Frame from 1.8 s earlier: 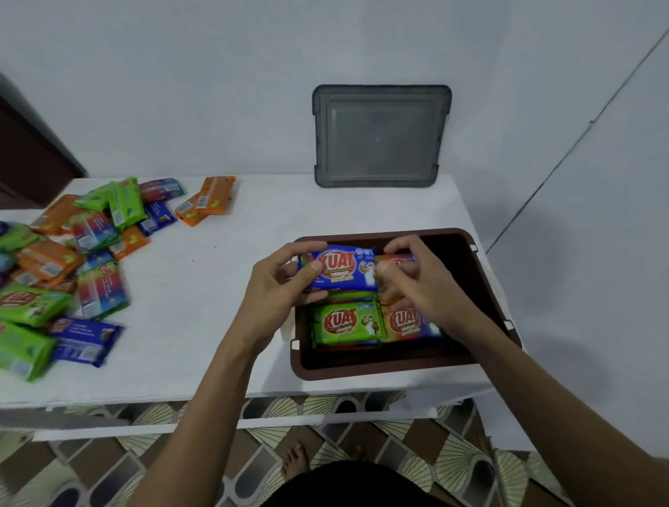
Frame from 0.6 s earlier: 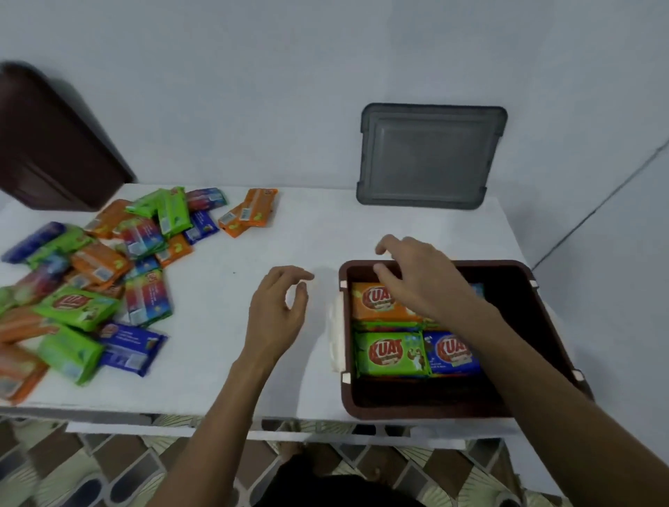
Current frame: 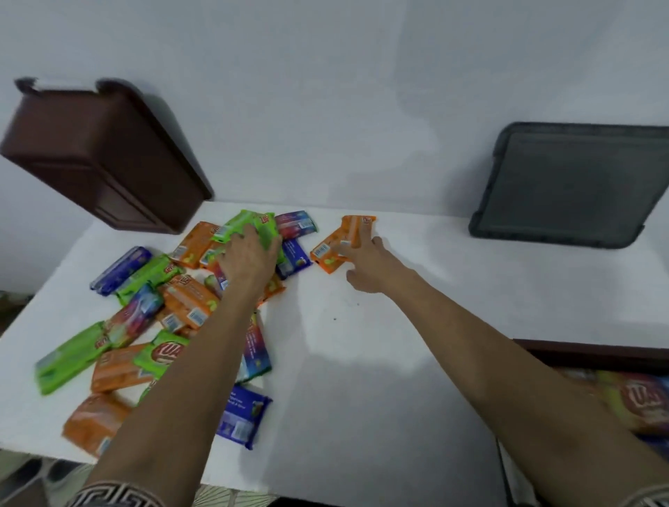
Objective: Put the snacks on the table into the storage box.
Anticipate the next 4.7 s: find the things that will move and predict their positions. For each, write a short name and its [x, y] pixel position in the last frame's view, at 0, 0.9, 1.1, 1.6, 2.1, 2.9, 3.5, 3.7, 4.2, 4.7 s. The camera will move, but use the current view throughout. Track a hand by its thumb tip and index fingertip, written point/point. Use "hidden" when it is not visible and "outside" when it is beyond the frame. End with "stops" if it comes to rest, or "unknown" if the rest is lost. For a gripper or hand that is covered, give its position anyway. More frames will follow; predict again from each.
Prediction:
green snack pack: [266, 230] [516, 356] [575, 401] [616, 424] outside outside stops
orange snack pack: [356, 230] [638, 394] [646, 470] [563, 458] stops
orange snack pack: [329, 252] [329, 252] [329, 252] [329, 252] [329, 252] [329, 252] [333, 248] [331, 247] [389, 256] [640, 415]
rainbow snack pack: [222, 267] [222, 267] [222, 267] [222, 267] [222, 267] [222, 267] [236, 265] [232, 263] [291, 276] [468, 341]
left hand: [279, 235]/[252, 234] [491, 361]/[469, 323] [540, 404]/[518, 362] [584, 431]/[557, 375] [635, 457]/[587, 379] [509, 396]/[509, 374] [255, 269]/[234, 263] [256, 266]/[233, 261] [307, 286]/[279, 242] [495, 378]/[455, 340]
right hand: [351, 269]/[332, 244] outside/[663, 379] outside [649, 445]/[631, 426] outside [657, 391]/[664, 388] [322, 271]/[337, 229] [321, 268]/[332, 230] [397, 243]/[386, 240] outside

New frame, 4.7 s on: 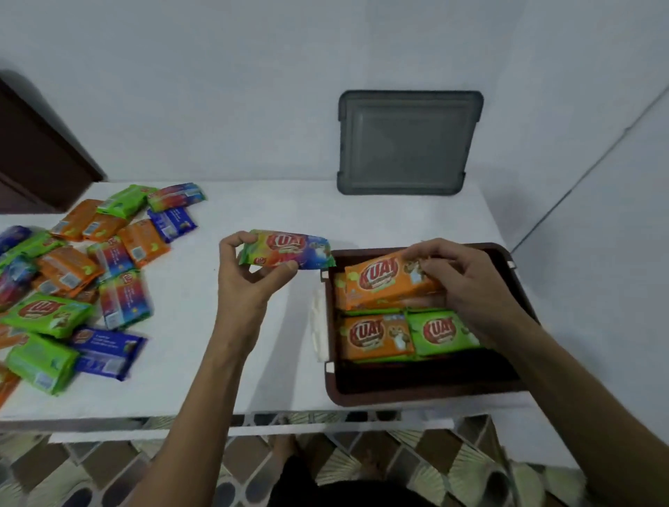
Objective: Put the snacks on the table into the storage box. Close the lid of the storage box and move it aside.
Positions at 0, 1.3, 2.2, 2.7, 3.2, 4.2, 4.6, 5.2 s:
orange snack pack: [389, 277] [376, 332] [376, 332] [376, 332] [376, 332] hidden hidden hidden
rainbow snack pack: [286, 250] [469, 329] [448, 330] [448, 330] [448, 330] hidden hidden hidden
gray plastic lid: [408, 143] [408, 143] [408, 143] [406, 144] [411, 143] [431, 308] [433, 319] [434, 321]
left hand: [292, 267]/[259, 241] [376, 311]/[373, 291] [362, 227]/[368, 223] [346, 160]/[327, 149] [341, 138]/[343, 144] [342, 291]/[334, 267] [342, 306]/[325, 283] [339, 313]/[317, 290]
right hand: [421, 261]/[402, 264] [491, 325]/[484, 312] [464, 219]/[457, 206] [456, 136]/[474, 135] [502, 130]/[475, 149] [528, 297]/[515, 268] [528, 309]/[518, 280] [530, 310]/[536, 282]

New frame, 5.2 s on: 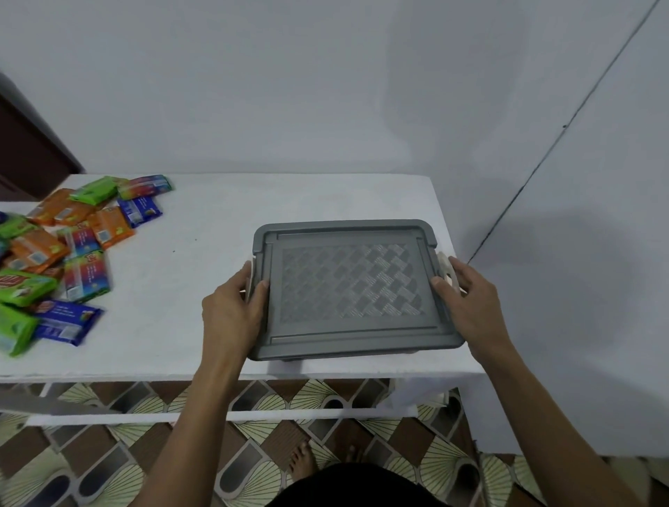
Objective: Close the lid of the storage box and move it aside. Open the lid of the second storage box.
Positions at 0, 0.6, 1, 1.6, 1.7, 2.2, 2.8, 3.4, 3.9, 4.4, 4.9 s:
gray plastic lid: [350, 287] [348, 288] [355, 234] [364, 169] [363, 169] [363, 164] [392, 156] stops
brown storage box: [353, 356] [355, 309] [356, 284] [365, 202] [364, 201] [365, 201] [374, 196] stops
brown storage box: [29, 157] [29, 157] [29, 157] [29, 157] [29, 157] [29, 157] [29, 157] [29, 157] outside outside outside
left hand: [262, 278]/[247, 260] [276, 278]/[260, 256] [276, 222]/[278, 215] [310, 143]/[306, 144] [311, 141]/[307, 140] [311, 149]/[302, 140] [153, 135]/[138, 130] outside outside outside outside
right hand: [435, 278]/[447, 255] [423, 282]/[431, 251] [426, 226]/[428, 209] [422, 150]/[423, 139] [420, 148]/[422, 134] [423, 150]/[427, 145] [270, 123]/[283, 117] outside outside outside outside

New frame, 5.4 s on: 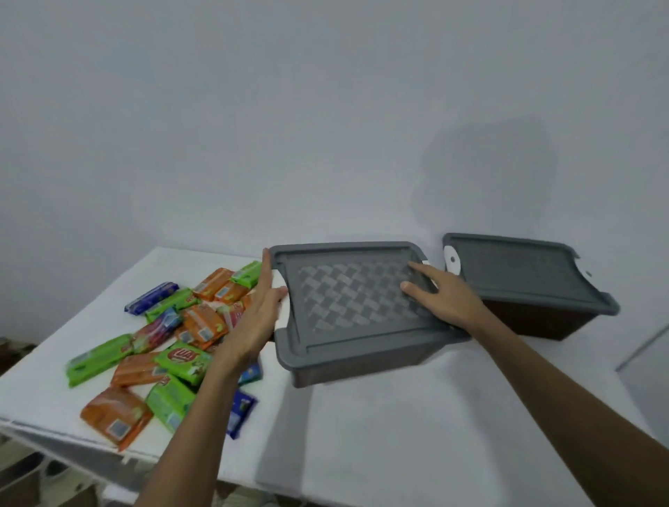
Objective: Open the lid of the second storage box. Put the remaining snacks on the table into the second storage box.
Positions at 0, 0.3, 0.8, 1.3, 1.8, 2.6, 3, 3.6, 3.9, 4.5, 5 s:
brown storage box: [361, 366] [393, 425] [389, 429] [389, 429] [389, 429] [389, 429] [389, 429] [371, 430] [386, 441] [398, 442] [398, 442]
gray plastic lid: [361, 300] [398, 355] [393, 399] [395, 399] [410, 327] [457, 290] [452, 304] [476, 302] stops
orange snack pack: [204, 323] [204, 323] [204, 323] [204, 323] [204, 323] [204, 323] [204, 323] [204, 323] [204, 323] [204, 315] [223, 302]
left hand: [282, 266]/[266, 248] [331, 343]/[313, 293] [311, 358]/[301, 322] [306, 361]/[303, 352] [290, 313]/[305, 327] [400, 280]/[395, 271] [388, 296]/[382, 291] [310, 352]/[314, 330] [307, 343]/[309, 329] [222, 309]/[194, 310] [236, 308]/[213, 282]
right hand: [402, 282]/[408, 263] [450, 337]/[455, 311] [507, 392]/[497, 361] [495, 402]/[490, 400] [543, 358]/[528, 348] [529, 314]/[535, 297] [525, 333]/[531, 319] [451, 371]/[449, 348] [428, 356]/[436, 337] [278, 283]/[276, 263] [286, 274]/[282, 260]

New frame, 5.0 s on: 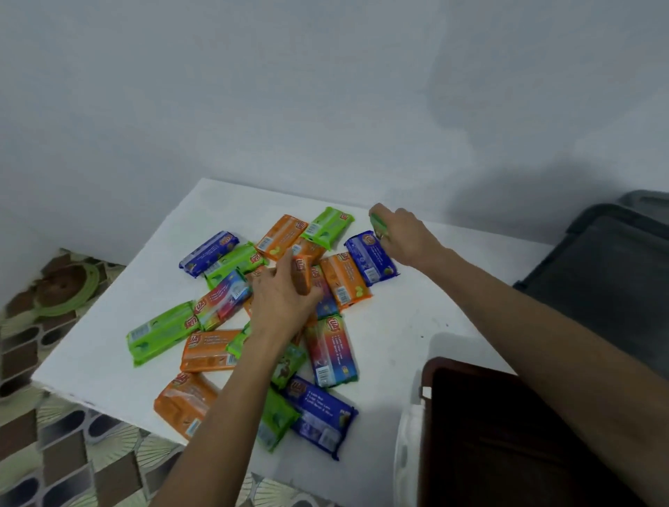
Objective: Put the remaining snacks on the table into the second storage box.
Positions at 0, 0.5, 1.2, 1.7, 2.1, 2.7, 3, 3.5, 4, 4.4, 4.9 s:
rainbow snack pack: [379, 225] [537, 319] outside [560, 494] [487, 452] [475, 445] [478, 456] stops
orange snack pack: [301, 274] [402, 296] [448, 350] [447, 349] [446, 348] [446, 348] [478, 369] [565, 458] [540, 456] [552, 468] [552, 468]
green snack pack: [284, 359] [284, 359] [284, 359] [284, 359] [284, 359] [284, 359] [284, 359] [284, 359] [284, 359] [284, 359] [264, 346]
green snack pack: [276, 418] [276, 418] [276, 418] [276, 418] [276, 418] [276, 418] [276, 418] [276, 418] [276, 418] [276, 418] [263, 406]
left hand: [322, 287]/[288, 247] [406, 322]/[395, 265] [433, 371]/[444, 322] [433, 368]/[440, 318] [431, 367]/[438, 315] [430, 366]/[436, 313] [475, 397]/[471, 331] [465, 407]/[468, 370] [467, 406]/[467, 371] [257, 393]/[246, 364] [266, 435]/[246, 363]
right hand: [380, 237]/[373, 214] [564, 317]/[562, 311] outside/[563, 470] [539, 473]/[539, 454] [500, 455]/[500, 442] [489, 464]/[482, 418] [556, 427]/[558, 382] [606, 482]/[591, 464] [555, 459]/[557, 425] [338, 406]/[342, 371] [275, 361]/[288, 333]

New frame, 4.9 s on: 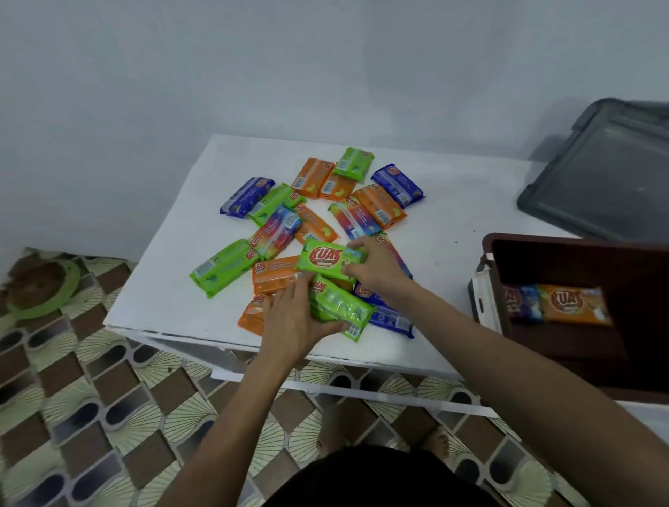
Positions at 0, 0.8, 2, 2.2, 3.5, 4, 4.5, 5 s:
green snack pack: [330, 259] [595, 267] [641, 286] [595, 297] [597, 305] stops
green snack pack: [341, 306] [479, 240] [516, 301] stops
blue snack pack: [387, 317] [387, 317] [387, 317] [387, 317] [380, 301] [517, 253] [552, 285] [539, 291]
orange snack pack: [362, 256] [362, 256] [362, 256] [362, 256] [345, 262] [417, 218] [508, 242] [547, 241]
left hand: [352, 325]/[317, 275] [482, 250]/[474, 237] [531, 265]/[525, 245] [522, 264]/[516, 250] [365, 259]/[335, 234] [406, 232]/[407, 192] [479, 256]/[486, 219] [522, 254]/[526, 211]
right hand: [343, 269]/[348, 247] [613, 270]/[599, 257] [645, 281]/[632, 274] [614, 304]/[589, 284] [387, 317]/[383, 293] [539, 253]/[528, 241] [568, 287]/[558, 278] [573, 262]/[578, 258]

